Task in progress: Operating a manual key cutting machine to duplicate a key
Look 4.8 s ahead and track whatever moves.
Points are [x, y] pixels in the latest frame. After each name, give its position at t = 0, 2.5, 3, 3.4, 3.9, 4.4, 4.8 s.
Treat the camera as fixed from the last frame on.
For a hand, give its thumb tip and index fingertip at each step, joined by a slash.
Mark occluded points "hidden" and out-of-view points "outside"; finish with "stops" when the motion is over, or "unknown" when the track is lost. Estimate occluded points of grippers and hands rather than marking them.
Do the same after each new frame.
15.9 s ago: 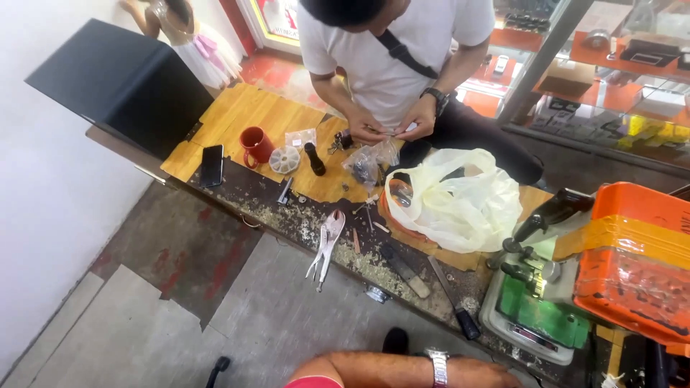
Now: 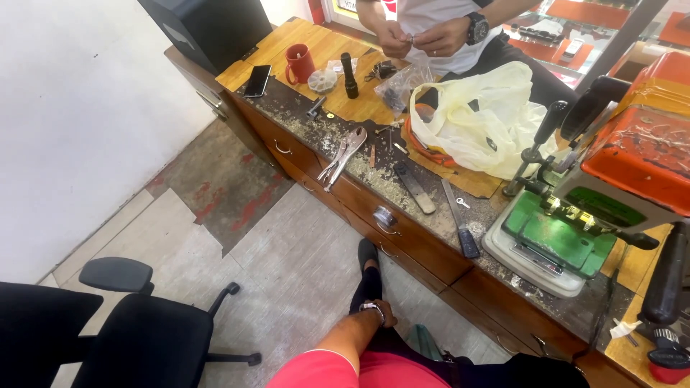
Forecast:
left hand: [398, 321]/[384, 309] [395, 321]/[382, 313] [417, 324]/[405, 321] [543, 184]/[544, 174] [626, 104]/[587, 135] [612, 119]/[581, 139] [607, 123]/[609, 101]

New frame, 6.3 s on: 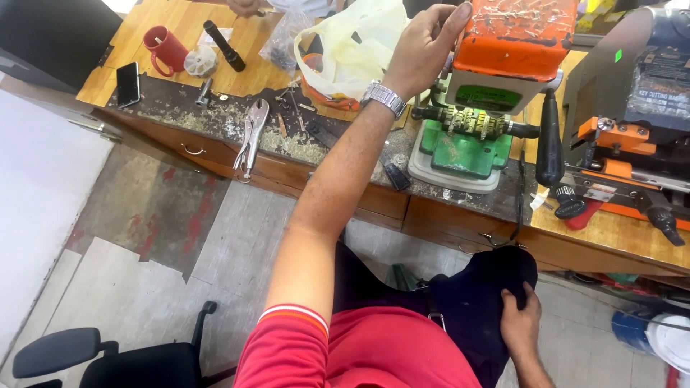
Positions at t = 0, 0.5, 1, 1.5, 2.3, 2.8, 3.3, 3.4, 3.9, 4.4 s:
left hand: [461, 16]/[468, 20] [465, 4]/[471, 11] [462, 7]/[472, 5] [461, 15]/[470, 4] [463, 18]/outside [462, 3]/outside outside outside outside outside/[455, 11]

